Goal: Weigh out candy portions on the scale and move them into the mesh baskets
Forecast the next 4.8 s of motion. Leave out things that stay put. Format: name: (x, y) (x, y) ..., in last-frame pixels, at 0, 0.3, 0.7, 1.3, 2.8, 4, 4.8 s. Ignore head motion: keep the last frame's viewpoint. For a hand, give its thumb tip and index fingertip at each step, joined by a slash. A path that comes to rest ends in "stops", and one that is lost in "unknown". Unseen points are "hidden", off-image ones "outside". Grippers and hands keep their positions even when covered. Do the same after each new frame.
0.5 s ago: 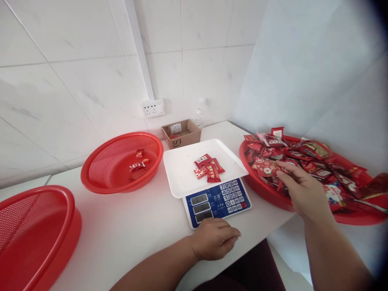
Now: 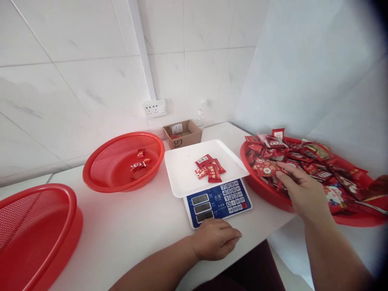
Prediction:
red mesh basket: (124, 162) (124, 162) (124, 162) (124, 162) (124, 162) (126, 171) (122, 199)
red mesh basket: (35, 237) (35, 237) (35, 237) (35, 237) (35, 237) (35, 237) outside
red floral-patterned candy packet: (243, 165) (229, 163) (192, 172) stops
left hand: (237, 240)/(241, 237) (237, 241)/(241, 239) (236, 242)/(241, 238) (238, 243)/(241, 239) (239, 246)/(243, 244) (130, 200)/(129, 191) (78, 204)/(52, 199)

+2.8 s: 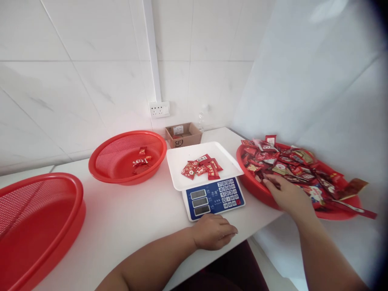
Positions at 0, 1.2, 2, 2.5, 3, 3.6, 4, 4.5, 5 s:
red mesh basket: (128, 157) (132, 164) (125, 191) (104, 207) (52, 249) (21, 225) stops
red mesh basket: (36, 226) (36, 226) outside (82, 193) (125, 163) (129, 164) stops
red candy with white lettering: (201, 170) (201, 170) (201, 170) (201, 170) (201, 170) (201, 170) (201, 170) (199, 171) (142, 176)
left hand: (232, 236)/(236, 235) (135, 190)/(133, 183) (85, 192)/(60, 186) unknown

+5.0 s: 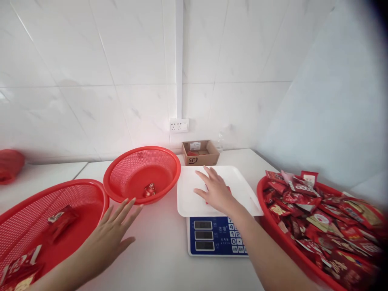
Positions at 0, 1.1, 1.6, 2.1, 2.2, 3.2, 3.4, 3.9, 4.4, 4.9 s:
red mesh basket: (142, 175) (141, 177) (135, 179) (135, 173) stops
red candy with white label: hidden (202, 167) (152, 179) stops
large red snack packet: hidden hidden hidden hidden hidden (344, 217) (265, 193) (195, 190) (196, 190) (194, 195)
small red and white candy: hidden hidden hidden hidden hidden hidden hidden (207, 184) (211, 174) (211, 174)
left hand: (133, 229)/(143, 206) (153, 206)/(156, 196) (146, 207)/(152, 196) unknown
right hand: (193, 190)/(194, 172) (195, 167)/(199, 162) (164, 177)/(171, 160) (324, 234)/(326, 215) (329, 254)/(331, 229) (365, 204)/(377, 199) (283, 182)/(283, 174) (205, 184)/(209, 174) (207, 187)/(206, 181) (207, 196)/(210, 200)

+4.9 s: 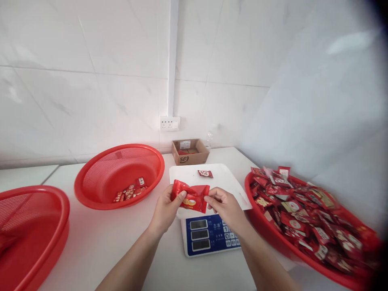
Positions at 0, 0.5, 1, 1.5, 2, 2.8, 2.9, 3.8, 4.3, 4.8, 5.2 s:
red candy with white label: hidden hidden hidden hidden (257, 197) (211, 200) stops
dark red candy with white oval: hidden hidden hidden hidden hidden (221, 173) (219, 174) (215, 188) stops
left hand: (185, 190)/(184, 187) (188, 202)/(188, 192) (185, 197)/(183, 186) (186, 197)/(184, 188) (188, 198)/(188, 189) (184, 197)/(184, 186) (184, 197)/(184, 186) (178, 192)/(179, 183) (182, 193)/(181, 184) (182, 194)/(181, 185) (182, 196)/(184, 187)
right hand: (204, 196)/(206, 200) (274, 205)/(272, 190) (300, 226)/(300, 214) (323, 228)/(310, 212) (261, 188)/(262, 177) (213, 173)/(213, 166) (212, 173)/(211, 167) (241, 189)/(238, 180) (288, 226)/(284, 216) (289, 226)/(285, 224) (267, 209)/(265, 207)

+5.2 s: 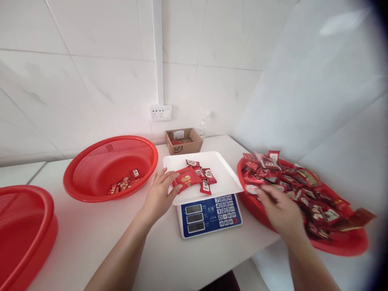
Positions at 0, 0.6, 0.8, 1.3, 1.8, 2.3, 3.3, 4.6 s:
red mesh basket: (111, 167) (111, 167) (111, 167) (111, 167) (111, 167) (119, 166) stops
red candy with round white label: (253, 189) (196, 188) stops
left hand: (177, 185)/(179, 176) (176, 184)/(178, 175) (179, 185)/(180, 176) (170, 182)/(170, 173) (129, 186)/(124, 178) (152, 185)/(148, 176) (202, 195)/(207, 190) (205, 191)/(210, 184)
right hand: (258, 191)/(256, 189) (248, 187)/(246, 181) (259, 199)/(258, 196) (259, 199)/(256, 195) stops

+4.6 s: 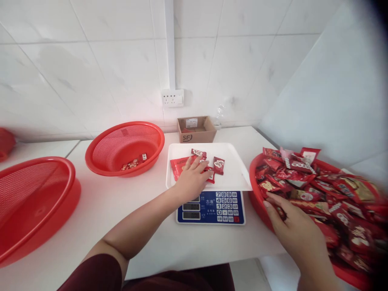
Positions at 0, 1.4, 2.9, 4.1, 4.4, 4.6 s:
red mesh basket: (33, 207) (33, 207) (33, 207) (79, 159) (86, 151) (122, 144)
red mesh basket: (125, 148) (125, 148) (125, 148) (90, 211) (81, 228) (55, 222)
red candy with white label: (210, 175) (168, 200) hidden hidden hidden hidden
dark red candy with white oval: (218, 165) (213, 170) stops
left hand: (205, 181)/(212, 175) (163, 192)/(166, 196) (169, 197)/(173, 187) unknown
right hand: (268, 203)/(266, 195) (221, 177)/(213, 169) (256, 205)/(253, 192) (279, 208)/(278, 197) stops

